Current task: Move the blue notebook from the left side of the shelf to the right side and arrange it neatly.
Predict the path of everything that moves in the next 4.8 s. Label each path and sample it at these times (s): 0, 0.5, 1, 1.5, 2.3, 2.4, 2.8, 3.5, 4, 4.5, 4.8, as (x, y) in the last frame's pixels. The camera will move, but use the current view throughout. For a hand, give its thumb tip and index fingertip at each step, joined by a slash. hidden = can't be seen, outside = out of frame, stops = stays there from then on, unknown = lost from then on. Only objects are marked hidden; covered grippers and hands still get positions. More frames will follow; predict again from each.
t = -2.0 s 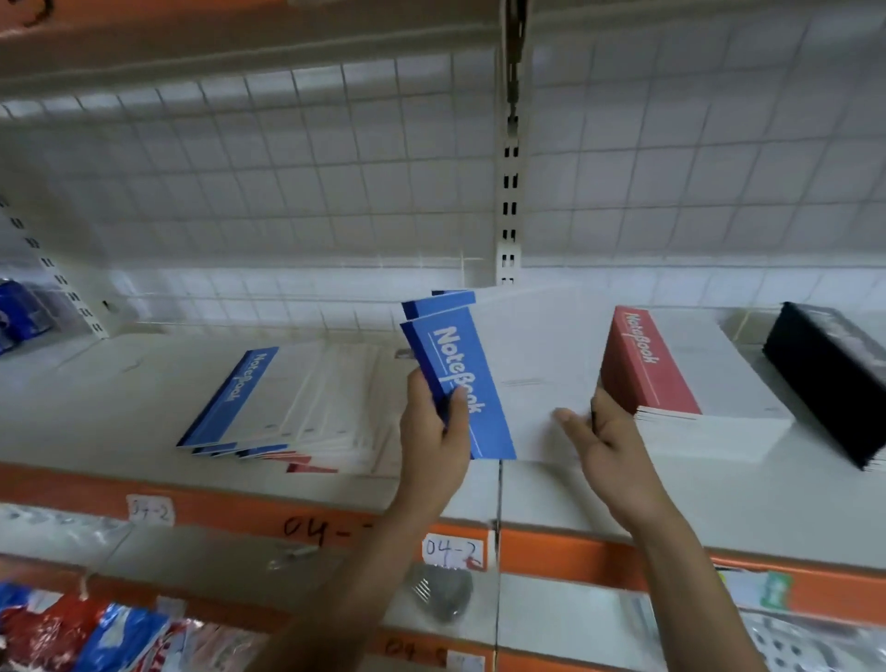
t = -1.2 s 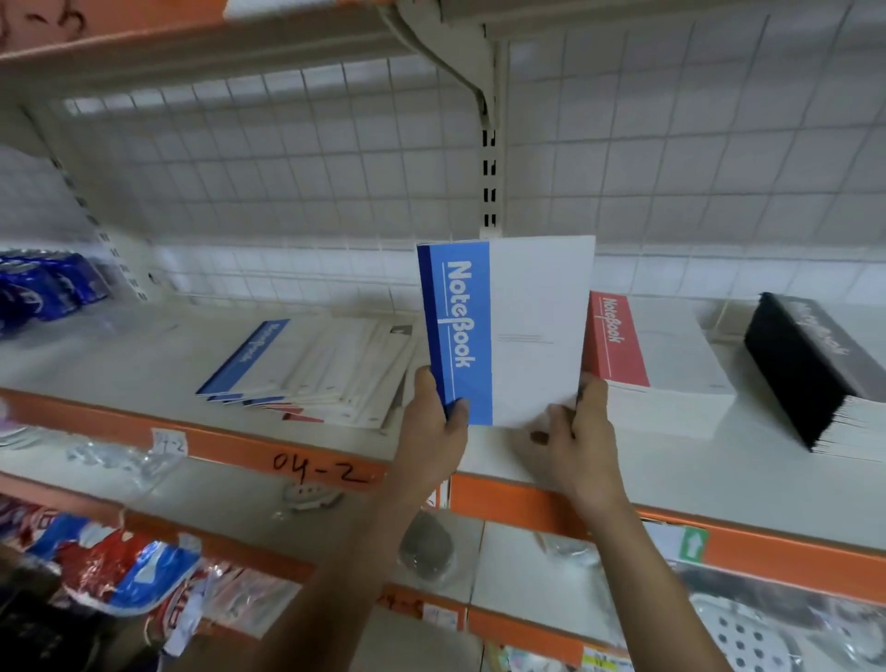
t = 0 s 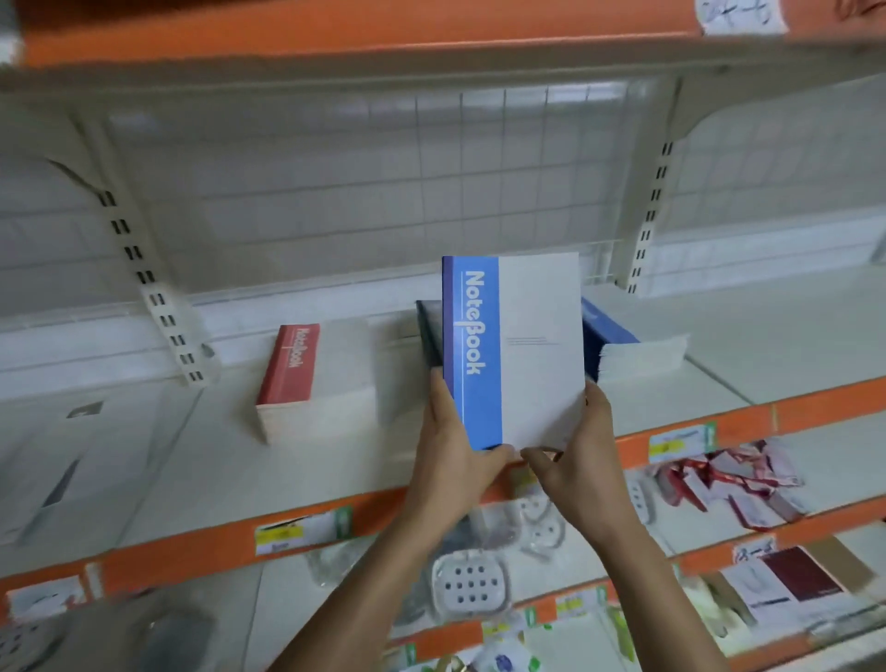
bunch of blue notebooks: (514, 349) (643, 282) (638, 288) (638, 298) (639, 296) (642, 293) (640, 295) hidden hidden hidden hidden
left hand: (517, 441)/(446, 367) (635, 350)/(600, 309) (630, 340)/(605, 314) (654, 334)/(608, 317) (640, 339)/(589, 314) (629, 320)/(582, 290) (531, 337)/(507, 302) (206, 502)/(188, 477) (98, 482)/(60, 455) outside outside
right hand: (528, 449)/(570, 377) (647, 356)/(675, 298) (646, 333)/(657, 299) (644, 339)/(645, 323) (652, 331)/(656, 290) (647, 319)/(654, 277) (534, 349)/(528, 306) (225, 517)/(214, 456) (106, 500)/(106, 445) outside outside

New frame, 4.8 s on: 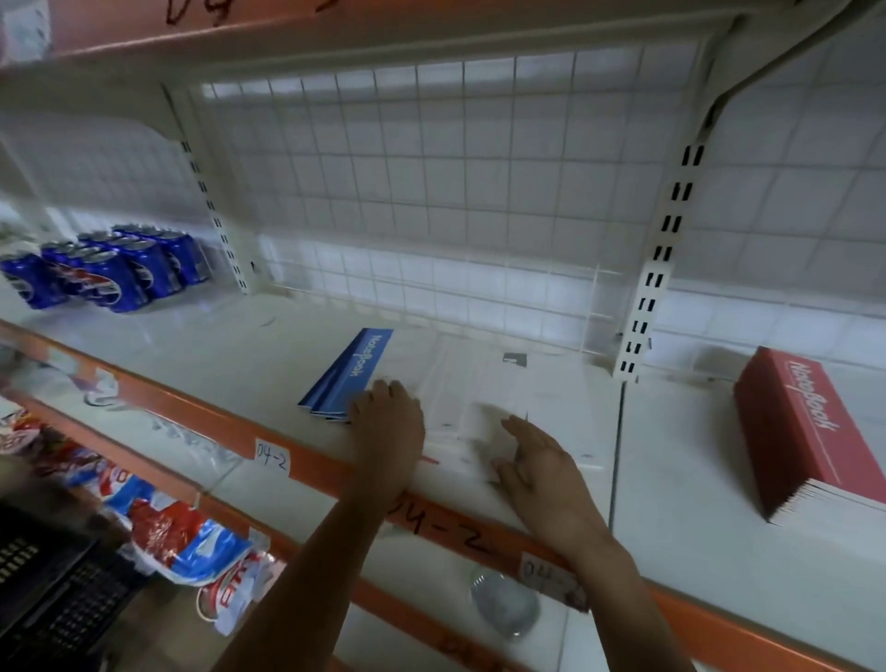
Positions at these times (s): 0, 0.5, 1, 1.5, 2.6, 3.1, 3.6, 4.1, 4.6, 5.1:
bunch of blue notebooks: (388, 371) (537, 421) (515, 430) (517, 433) (606, 374) (621, 408) (638, 383) (704, 442) outside outside
left hand: (412, 397)/(394, 390) (475, 399)/(465, 385) (433, 414)/(438, 412) (447, 402)/(412, 372) (541, 370)/(550, 367) (583, 439)/(583, 437) (621, 470)/(610, 440) (715, 563)/(689, 506) outside outside
right hand: (494, 455)/(501, 410) (548, 467)/(532, 441) (545, 464)/(533, 444) (548, 466)/(530, 450) (646, 447)/(643, 405) (689, 498)/(707, 498) (772, 512)/(787, 483) outside outside outside

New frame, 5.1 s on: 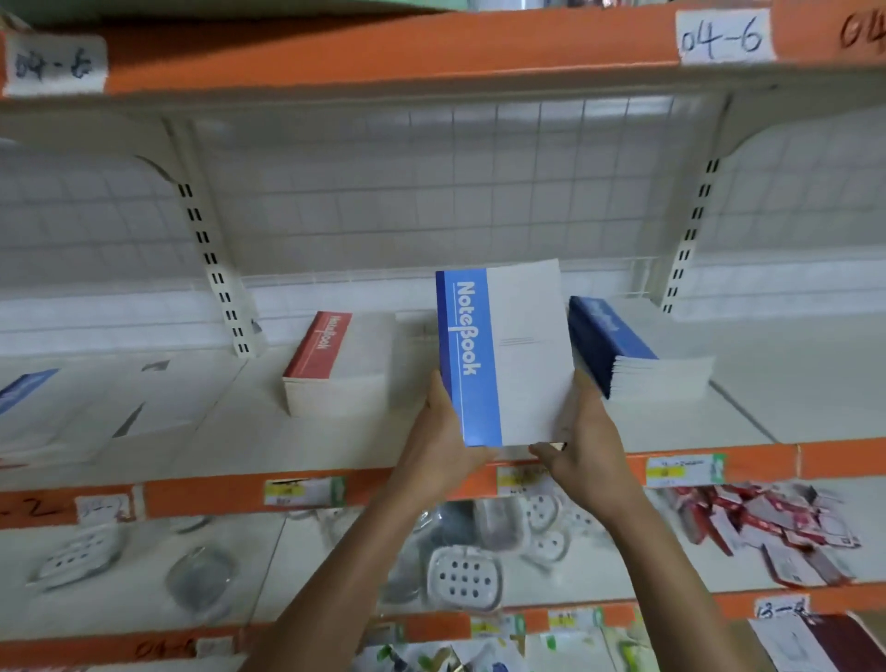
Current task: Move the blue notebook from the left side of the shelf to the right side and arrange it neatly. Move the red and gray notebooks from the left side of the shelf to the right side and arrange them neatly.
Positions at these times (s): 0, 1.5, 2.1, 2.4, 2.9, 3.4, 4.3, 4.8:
bunch of blue notebooks: (505, 353) (619, 337) (618, 332) (630, 325) stops
bunch of blue notebooks: (42, 398) (42, 398) (42, 398) (42, 398) (42, 398) (42, 398) (190, 412) (193, 435)
left hand: (497, 436)/(460, 367) (658, 361)/(639, 328) (635, 319)/(599, 300) (558, 326)/(541, 296) (339, 379)/(328, 349) (126, 430)/(101, 395) (101, 395)/(123, 403) (58, 412)/(66, 429)
right hand: (529, 441)/(554, 366) (675, 365)/(670, 335) (647, 335)/(667, 290) (560, 343)/(562, 299) (345, 393)/(336, 345) (153, 449)/(161, 405) (162, 426)/(146, 423) (195, 429)/(174, 423)

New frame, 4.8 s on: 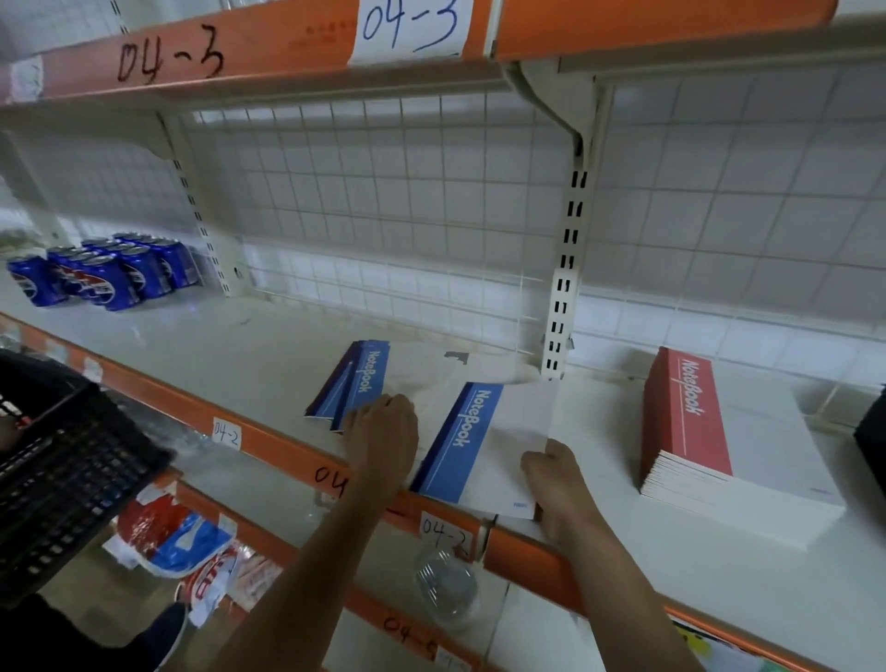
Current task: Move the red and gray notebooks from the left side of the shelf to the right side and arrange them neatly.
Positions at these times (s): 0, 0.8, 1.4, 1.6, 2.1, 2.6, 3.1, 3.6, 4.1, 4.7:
bunch of blue notebooks: (487, 446) (491, 443) (526, 366) (535, 411) (549, 404) (659, 364) outside outside outside outside
left hand: (407, 400)/(405, 416) (429, 419)/(424, 413) (475, 382)/(463, 368) (488, 411)/(484, 398) (495, 447)/(492, 433) (596, 423)/(594, 369) outside outside outside outside
right hand: (530, 467)/(503, 448) (532, 465)/(512, 456) (575, 421)/(566, 396) (578, 451)/(568, 425) (580, 491)/(578, 453) (684, 483)/(753, 425) outside outside outside outside

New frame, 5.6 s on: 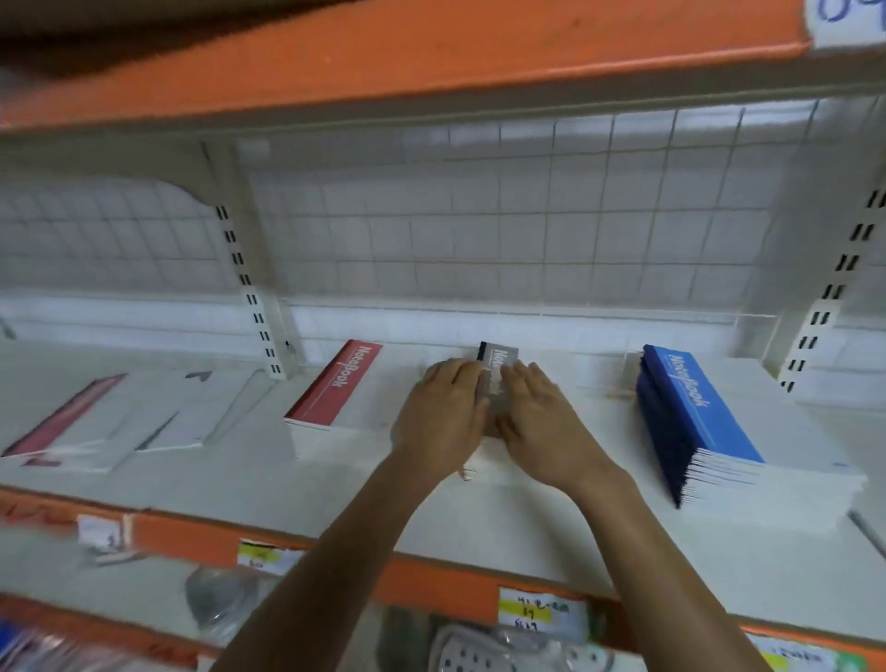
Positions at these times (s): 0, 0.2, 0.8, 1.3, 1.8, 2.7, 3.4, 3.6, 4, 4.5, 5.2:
bunch of red notebooks: (94, 413) (94, 413) (94, 413) (185, 420) (201, 430) (199, 447) (218, 391) (237, 392) (237, 341) (346, 352) (364, 383)
left hand: (486, 388)/(482, 351) (364, 387)/(358, 353) (121, 434)/(110, 404) (120, 421)/(133, 431) (111, 434)/(115, 421) (130, 426)/(140, 430) (147, 398)/(155, 386) (177, 420)/(187, 410) (177, 388)/(176, 357) (293, 361)/(307, 354) (312, 383)/(320, 398)
right hand: (494, 406)/(504, 354) (366, 398)/(383, 349) (153, 444)/(177, 414) (151, 403)/(148, 431) (200, 447)/(179, 433) (192, 439)/(178, 442) (225, 421)/(225, 400) (231, 436)/(240, 426) (250, 391)/(256, 364) (367, 376)/(378, 376) (385, 403)/(394, 413)

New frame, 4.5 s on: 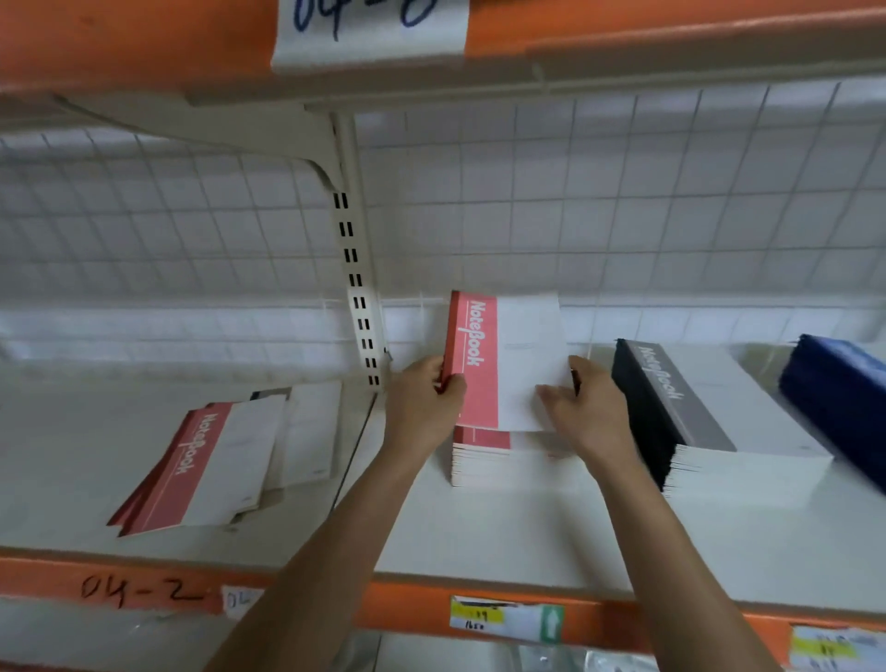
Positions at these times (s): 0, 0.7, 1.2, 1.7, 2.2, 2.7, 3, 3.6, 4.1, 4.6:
bunch of red notebooks: (508, 360) (518, 393) stops
bunch of red notebooks: (205, 464) (205, 464) (205, 464) (205, 464) (237, 455) (338, 458) (351, 451) (352, 434) (346, 429) (370, 362)
left hand: (456, 375)/(465, 365) (462, 397)/(468, 413) (465, 389)/(460, 419) (362, 419)/(344, 379) (250, 469)/(251, 469) (269, 493)/(221, 475) (237, 481)/(225, 484) (295, 437)/(288, 418) (273, 444)/(282, 428) (306, 399)/(321, 397)
right hand: (542, 387)/(552, 386) (549, 415)/(558, 426) (552, 418)/(565, 402) (386, 428)/(402, 376) (290, 458)/(303, 459) (369, 459)/(362, 441) (384, 450)/(381, 438) (381, 467)/(362, 434) (364, 477)/(362, 431) (419, 413)/(425, 367)

